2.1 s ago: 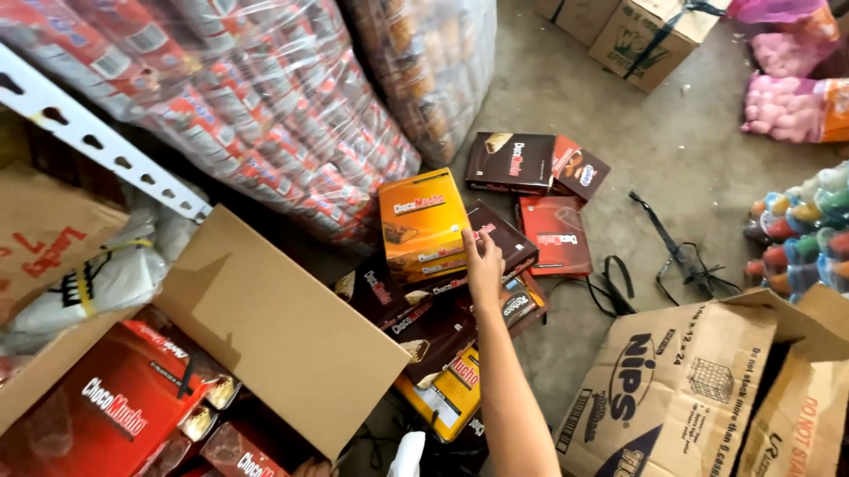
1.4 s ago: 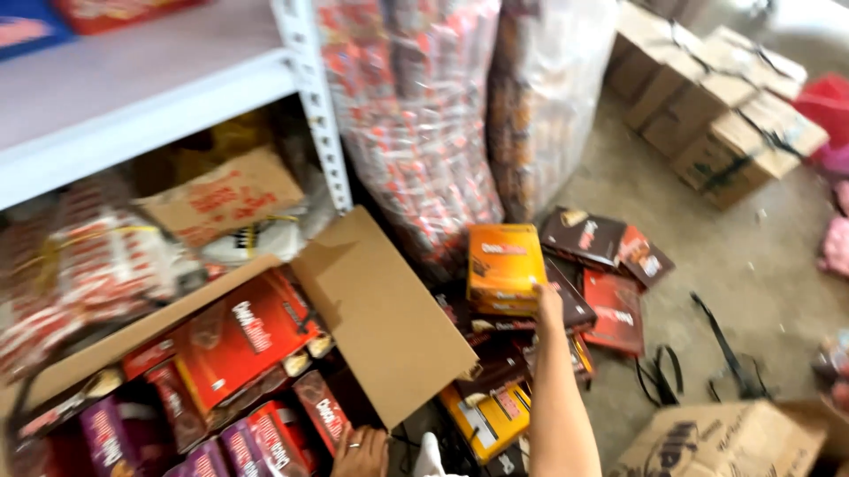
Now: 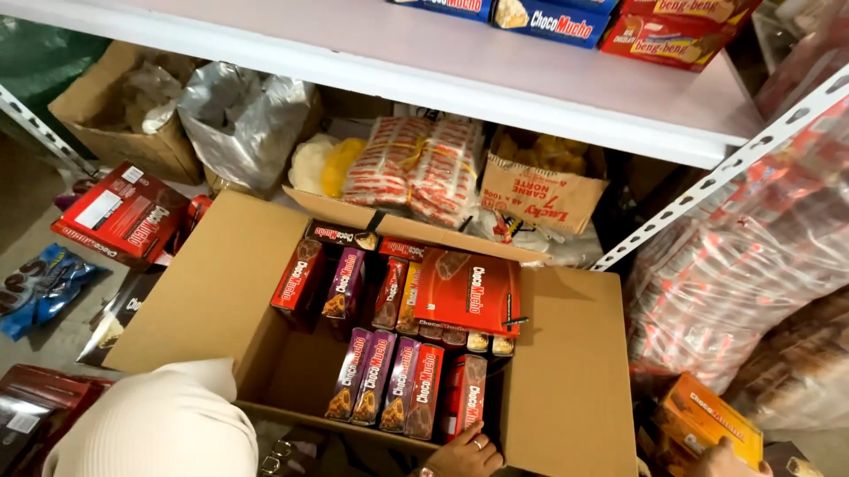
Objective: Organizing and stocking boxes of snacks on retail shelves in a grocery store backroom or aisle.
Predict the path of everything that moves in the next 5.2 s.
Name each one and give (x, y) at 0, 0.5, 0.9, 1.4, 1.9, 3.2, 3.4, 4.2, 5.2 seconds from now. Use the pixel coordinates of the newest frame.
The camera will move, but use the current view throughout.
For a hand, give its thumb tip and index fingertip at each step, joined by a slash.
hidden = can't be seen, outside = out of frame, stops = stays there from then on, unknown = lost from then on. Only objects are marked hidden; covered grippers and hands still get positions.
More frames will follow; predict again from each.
orange Choco Mucho box: (717, 442) (712, 441) (696, 463) (177, 459) (143, 288) outside outside outside outside
left hand: (492, 463)/(489, 458) (484, 443)/(493, 431) (465, 452)/(472, 395) outside/(153, 430) (109, 392)/(106, 299) outside outside (232, 188)/(227, 146) outside

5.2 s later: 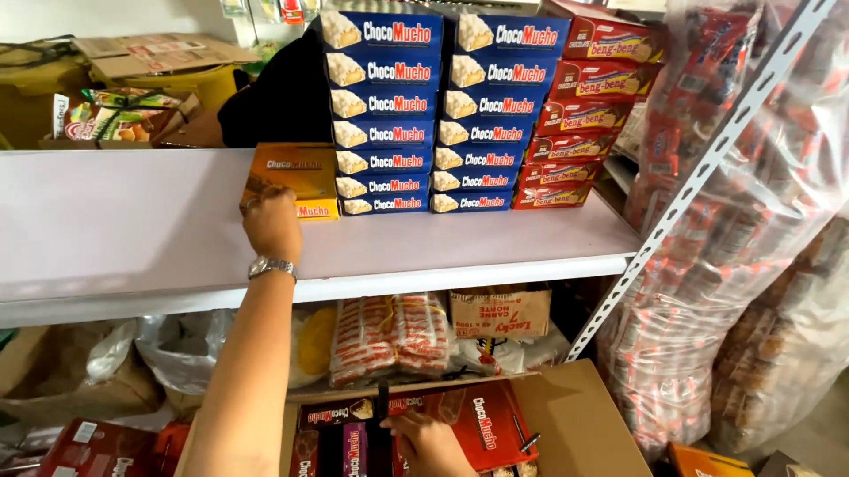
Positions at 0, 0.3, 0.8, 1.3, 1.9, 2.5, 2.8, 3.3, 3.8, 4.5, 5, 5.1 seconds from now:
orange Choco Mucho box: (295, 180) (294, 200) stops
orange Choco Mucho box: (426, 452) (426, 452) (426, 452) (426, 452) (426, 452) (426, 452) (426, 452) (432, 445) (424, 439) (410, 472) (342, 406) (328, 392)
red Choco Mucho box: (478, 425) (478, 425) (478, 425) (481, 429) (477, 424) (456, 421) outside outside outside outside hidden hidden
left hand: (288, 205)/(289, 204) (313, 244)/(305, 223) outside/(317, 472) outside/(335, 475) outside/(346, 476) outside/(333, 463) (330, 458)/(328, 432) (331, 468)/(328, 439) (322, 476)/(319, 451) (332, 471)/(339, 433) (300, 476)/(266, 427) outside/(250, 419)
right hand: (404, 443)/(386, 426) (416, 429)/(407, 416) (388, 472)/(378, 457) (510, 438)/(543, 435) (502, 437)/(526, 437) (488, 433)/(496, 431) (449, 459)/(447, 434) outside/(447, 460) (418, 470)/(444, 437) (483, 426)/(469, 404) outside/(408, 430) outside/(399, 419)

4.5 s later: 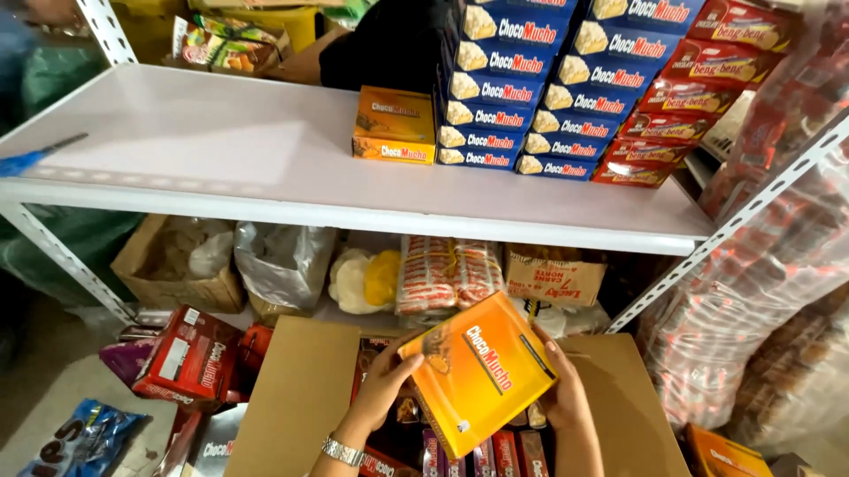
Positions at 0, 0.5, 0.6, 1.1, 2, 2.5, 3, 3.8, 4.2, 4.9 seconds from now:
orange Choco Mucho box: (478, 372) (433, 306) (427, 291) (388, 165) (393, 112) (390, 113) (389, 108) hidden hidden (391, 104)
left hand: (418, 357)/(419, 333) (395, 354)/(368, 313) (398, 355)/(362, 303) (363, 200)/(339, 167) (356, 132)/(348, 127) (352, 141)/(346, 135) (396, 176)/(377, 141) (448, 372)/(447, 349) (512, 408)/(512, 387) (535, 434)/(537, 406)
right hand: (543, 348)/(528, 332) (450, 379)/(488, 334) (451, 366)/(485, 321) (430, 212)/(444, 177) (435, 187)/(436, 141) (433, 191)/(436, 144) (490, 354)/(485, 340) outside outside outside

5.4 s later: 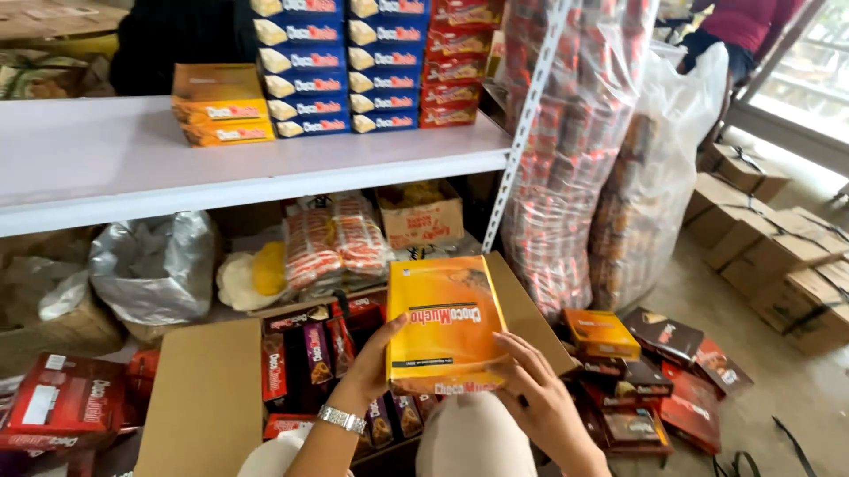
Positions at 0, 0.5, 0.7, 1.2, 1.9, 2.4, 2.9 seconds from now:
orange Choco Mucho box: (444, 323) (382, 282) (401, 306) (383, 309) (331, 240) (333, 241) (315, 245)
left hand: (398, 314)/(428, 315) (326, 292)/(340, 277) (295, 277)/(329, 272) (329, 301)/(343, 303) (308, 310)/(279, 276) unknown
right hand: (495, 394)/(493, 365) (434, 279)/(432, 253) (430, 241)/(427, 230) (408, 239)/(405, 213) (357, 281)/(381, 217) (368, 292)/(383, 228) (359, 279)/(373, 231)

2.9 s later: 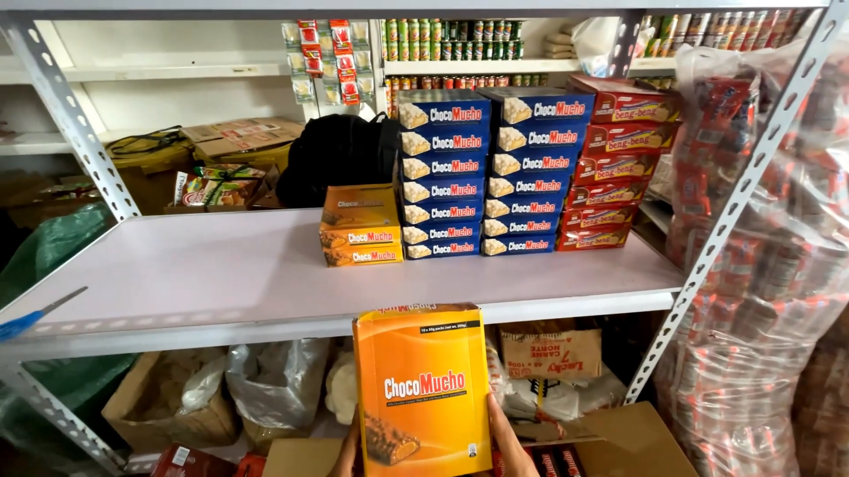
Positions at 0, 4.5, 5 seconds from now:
orange Choco Mucho box: (423, 391) (343, 225) (343, 225)
orange Choco Mucho box: hidden outside (367, 339)
left hand: (382, 457)/(353, 413) outside (332, 439)/(297, 395)
right hand: (471, 458)/(493, 395) outside (423, 414)/(436, 351)

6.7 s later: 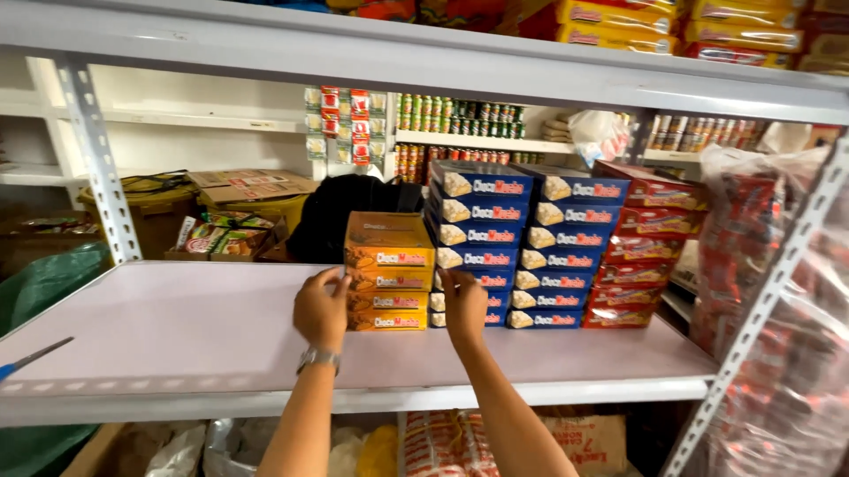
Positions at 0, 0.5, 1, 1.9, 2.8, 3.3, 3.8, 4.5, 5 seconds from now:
left hand: (349, 278)/(338, 273) outside outside outside outside outside unknown
right hand: (444, 277)/(446, 278) outside outside outside outside outside outside outside outside

